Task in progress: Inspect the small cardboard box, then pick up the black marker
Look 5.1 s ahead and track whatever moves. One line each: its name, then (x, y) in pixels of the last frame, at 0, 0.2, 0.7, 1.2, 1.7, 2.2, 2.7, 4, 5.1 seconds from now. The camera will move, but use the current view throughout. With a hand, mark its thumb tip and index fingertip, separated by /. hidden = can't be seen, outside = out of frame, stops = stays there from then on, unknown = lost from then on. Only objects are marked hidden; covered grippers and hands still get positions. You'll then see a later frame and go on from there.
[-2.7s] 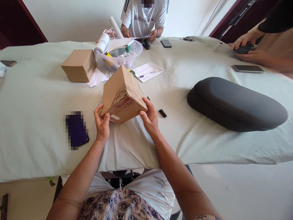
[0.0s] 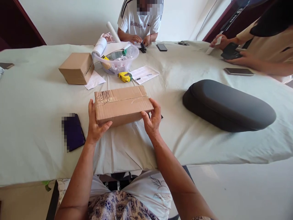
cardboard box with black scribbles: (123, 105) (121, 108) (121, 106) (119, 106) (113, 100) (113, 99) (116, 101) (116, 103) (115, 99)
left hand: (111, 122)/(97, 102) (106, 120)/(94, 104) (120, 120)/(100, 110) (109, 115)/(90, 102) (100, 117)/(94, 112) (101, 114)/(90, 107) (119, 117)/(90, 107) (99, 112)/(92, 107) (99, 117)/(98, 115)
right hand: (142, 112)/(148, 99) (135, 115)/(146, 103) (123, 118)/(140, 106) (144, 107)/(144, 103) (134, 114)/(134, 114) (136, 112)/(136, 112) (123, 117)/(139, 107) (141, 107)/(139, 106) (135, 112)/(136, 112)

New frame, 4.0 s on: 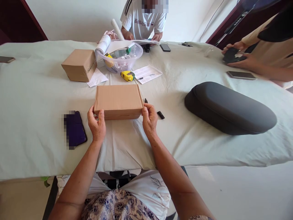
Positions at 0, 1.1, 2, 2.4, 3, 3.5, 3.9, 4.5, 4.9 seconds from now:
left hand: (101, 110)/(94, 105) (100, 115)/(100, 113) (107, 112)/(94, 105) (118, 116)/(91, 105) (115, 114)/(91, 104) (100, 111)/(97, 108) (96, 112)/(95, 110) (99, 113)/(96, 111) (115, 115)/(94, 105)
right hand: (144, 107)/(142, 105) (137, 111)/(137, 111) (140, 110)/(142, 109) (124, 117)/(143, 100) (131, 112)/(145, 99) (152, 106)/(151, 106) (140, 110)/(139, 110) (137, 115)/(136, 114) (126, 116)/(137, 110)

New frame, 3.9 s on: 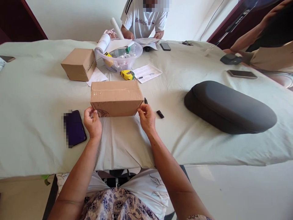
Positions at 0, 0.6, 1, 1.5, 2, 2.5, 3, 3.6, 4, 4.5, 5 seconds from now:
cardboard box with black scribbles: (117, 98) (115, 98) (116, 97) (116, 99) (115, 102) (116, 101) (112, 102) (116, 100) stops
left hand: (95, 111)/(94, 109) (99, 112)/(96, 110) (114, 114)/(93, 104) (119, 115)/(92, 104) (100, 109)/(87, 103) (103, 109)/(91, 104) (107, 111)/(93, 100) (119, 118)/(110, 106) (122, 120)/(111, 108) (118, 119)/(110, 107) (112, 114)/(107, 107)
right hand: (139, 109)/(138, 109) (136, 114)/(136, 114) (126, 115)/(137, 109) (124, 116)/(136, 109) (138, 110)/(136, 109) (134, 110)/(139, 107) (124, 120)/(130, 123) (135, 112)/(148, 101) (122, 118)/(139, 102) (140, 108)/(139, 107) (135, 109)/(135, 108)

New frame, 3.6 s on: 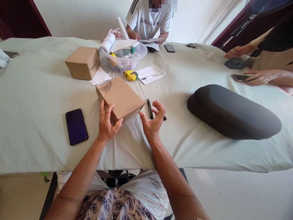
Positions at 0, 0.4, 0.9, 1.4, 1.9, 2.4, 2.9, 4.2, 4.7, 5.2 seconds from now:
cardboard box with black scribbles: (119, 100) (122, 101) (122, 101) (120, 100) (114, 97) (119, 98) (131, 98) (115, 93) (121, 95) (125, 95)
left hand: (122, 118)/(114, 105) (125, 120)/(115, 108) (122, 119)/(113, 107) (116, 114)/(111, 106) (103, 111)/(97, 103) (95, 108)/(99, 111) (109, 112)/(111, 111) unknown
right hand: (139, 112)/(152, 103) (125, 118)/(143, 103) (143, 109)/(143, 108) (139, 110)/(138, 109) (135, 111)/(135, 109) (144, 113)/(146, 103) (145, 114)/(150, 99) (128, 116)/(129, 106) (128, 120)/(127, 109) (122, 124)/(121, 115)

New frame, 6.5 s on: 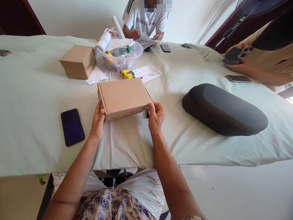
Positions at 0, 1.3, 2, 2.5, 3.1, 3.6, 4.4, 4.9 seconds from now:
cardboard box with black scribbles: (125, 98) (125, 101) (121, 100) (117, 102) (117, 102) (117, 100) (117, 100) (114, 98)
left hand: (101, 109)/(102, 99) (107, 111)/(99, 101) (116, 115)/(92, 101) (97, 108)/(90, 106) (110, 113)/(92, 98) (125, 122)/(117, 108) (120, 121)/(115, 108) (113, 117)/(108, 103)
right hand: (151, 103)/(149, 107) (139, 109)/(149, 98) (129, 113)/(146, 98) (139, 115)/(141, 105) (132, 119)/(133, 110) (126, 119)/(127, 113) (145, 105)/(143, 107) (134, 109)/(133, 110)

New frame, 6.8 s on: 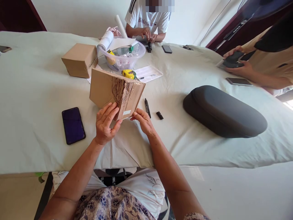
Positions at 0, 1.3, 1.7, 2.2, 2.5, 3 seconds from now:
cardboard box with black scribbles: (117, 94) (107, 97) (103, 100) (102, 96) (109, 95) (109, 96)
left hand: (120, 119)/(119, 108) (124, 121)/(128, 117) (117, 117)/(121, 114) (91, 108)/(79, 100) (97, 109)/(89, 102) (96, 108)/(89, 102)
right hand: (132, 112)/(129, 116) (126, 118)/(128, 109) (125, 118)/(126, 110) (128, 117)/(127, 107) (128, 116)/(128, 107) (144, 110)/(144, 106)

